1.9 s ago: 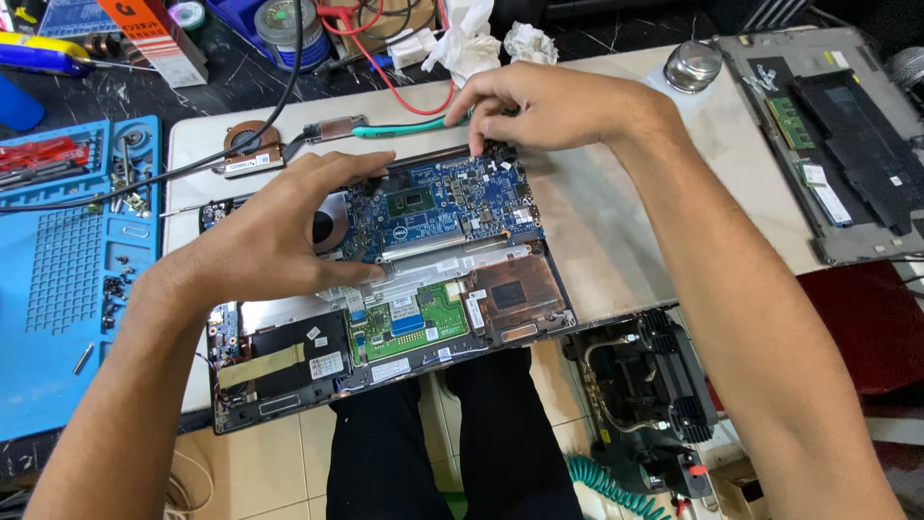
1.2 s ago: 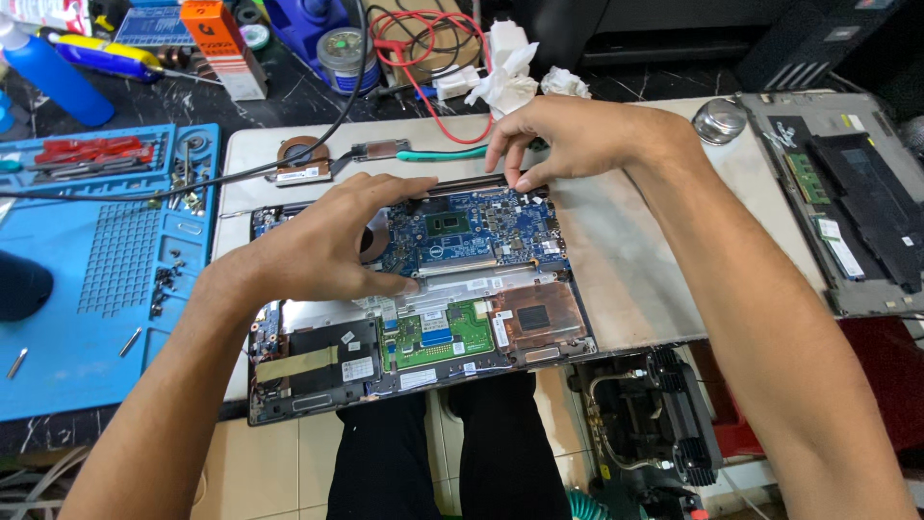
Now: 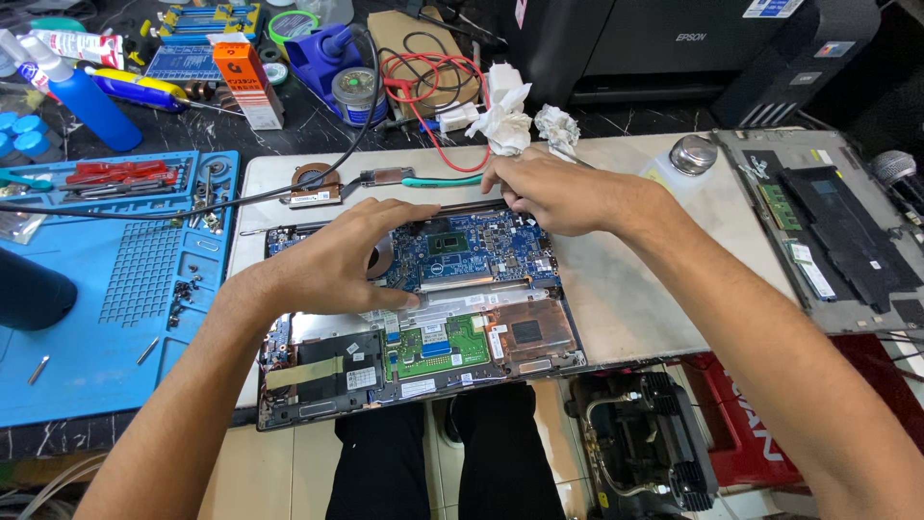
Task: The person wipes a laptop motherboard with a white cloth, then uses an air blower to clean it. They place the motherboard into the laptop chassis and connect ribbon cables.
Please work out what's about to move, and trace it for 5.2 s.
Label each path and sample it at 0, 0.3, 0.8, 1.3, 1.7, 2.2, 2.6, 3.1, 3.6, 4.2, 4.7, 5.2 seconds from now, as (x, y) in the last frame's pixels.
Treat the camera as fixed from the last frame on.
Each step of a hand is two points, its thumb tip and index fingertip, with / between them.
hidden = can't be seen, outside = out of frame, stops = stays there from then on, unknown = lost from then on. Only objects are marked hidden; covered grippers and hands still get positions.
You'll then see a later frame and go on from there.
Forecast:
blue laptop motherboard: (424, 253) (425, 253) (423, 252) (428, 252) (427, 250) (424, 252) (426, 252) (429, 250) (405, 258) (406, 255) (401, 257) (399, 262)
left hand: (417, 310)/(435, 209) (417, 310)/(435, 208) (415, 305)/(425, 215) (419, 297)/(421, 213) (417, 297)/(420, 215) (440, 303)/(436, 210) (441, 296)/(439, 209) (419, 307)/(420, 212) (230, 292)/(237, 263) (312, 307)/(261, 266) (311, 312)/(256, 266) (298, 319)/(246, 267)
right hand: (516, 210)/(497, 197) (518, 186)/(493, 174) (545, 212)/(532, 180) (549, 249)/(542, 197) (546, 243)/(543, 197) (538, 245)/(533, 199) (542, 232)/(521, 198) (538, 235)/(523, 199) (430, 299)/(412, 251) (384, 302)/(388, 272) (381, 292)/(383, 266) (378, 300)/(378, 272)

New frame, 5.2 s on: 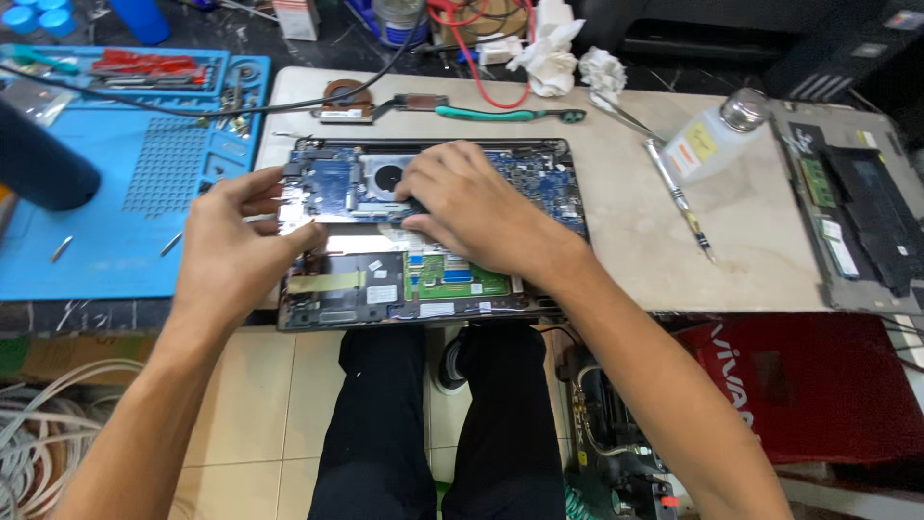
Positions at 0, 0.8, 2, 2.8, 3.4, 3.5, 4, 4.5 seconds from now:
left hand: (324, 232)/(275, 175) (337, 231)/(281, 172) (330, 229)/(291, 173) (316, 218)/(290, 175) (315, 220)/(289, 176) (314, 220)/(289, 177) (313, 219)/(288, 178) (367, 223)/(317, 155)
right hand: (405, 224)/(407, 197) (420, 235)/(406, 193) (568, 151)/(563, 148) stops

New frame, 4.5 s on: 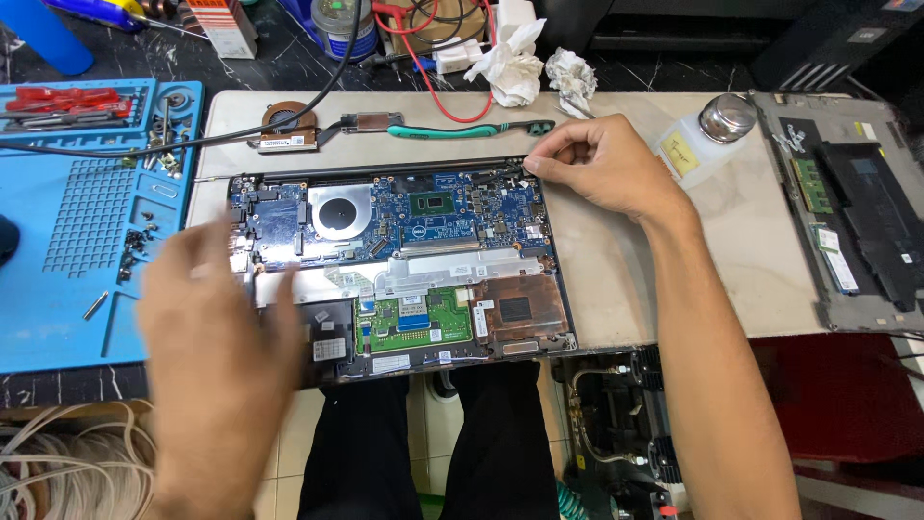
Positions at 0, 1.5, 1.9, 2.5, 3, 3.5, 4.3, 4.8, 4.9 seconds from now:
left hand: (304, 273)/(241, 201) (512, 181)/(518, 153) (515, 177)/(520, 158) (505, 137)/(513, 144) (244, 152)/(271, 131) (165, 226)/(165, 169) (274, 255)/(199, 170) (265, 249)/(235, 201) (282, 264)/(270, 225)
right hand: (528, 164)/(528, 166) (544, 148)/(534, 135) (539, 149)/(531, 136) (528, 161)/(528, 143) (530, 150)/(526, 140) (312, 274)/(318, 236) (315, 261)/(323, 238) (392, 271)/(379, 244) (377, 285)/(367, 257)

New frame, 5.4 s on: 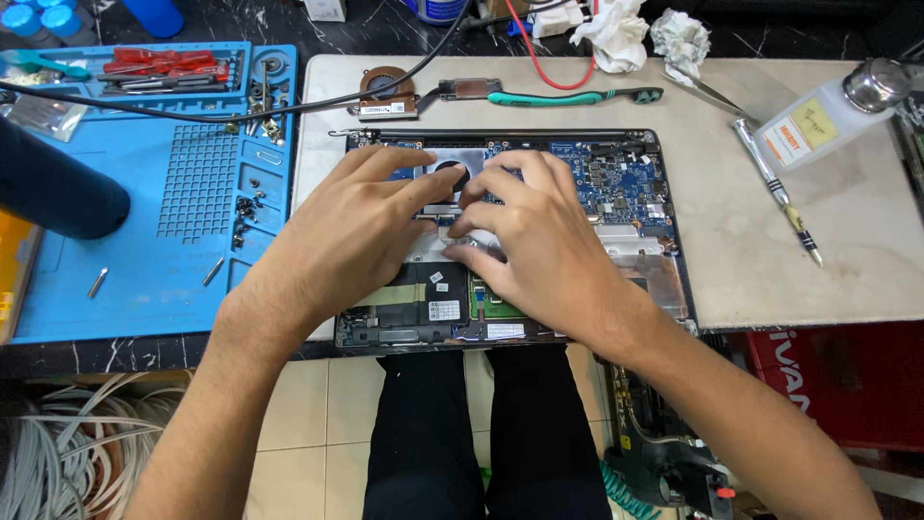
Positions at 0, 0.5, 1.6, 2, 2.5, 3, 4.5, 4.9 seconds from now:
metal tweezers: (712, 95) (712, 95) (712, 95) (712, 95) (712, 95) hidden (543, 123) (523, 163)
left hand: (430, 230)/(454, 172) (423, 225)/(453, 174) (430, 232)/(449, 194) (431, 222)/(452, 208) (428, 228)/(446, 221) (445, 231)/(447, 212) (433, 194)/(438, 162) (428, 225)/(434, 188)
right hand: (449, 260)/(456, 236) (446, 259)/(454, 247) (452, 254)/(457, 236) (469, 236)/(467, 217) (475, 216)/(479, 206) (678, 96)/(668, 86) (481, 178)/(478, 160) (472, 214)/(475, 190)

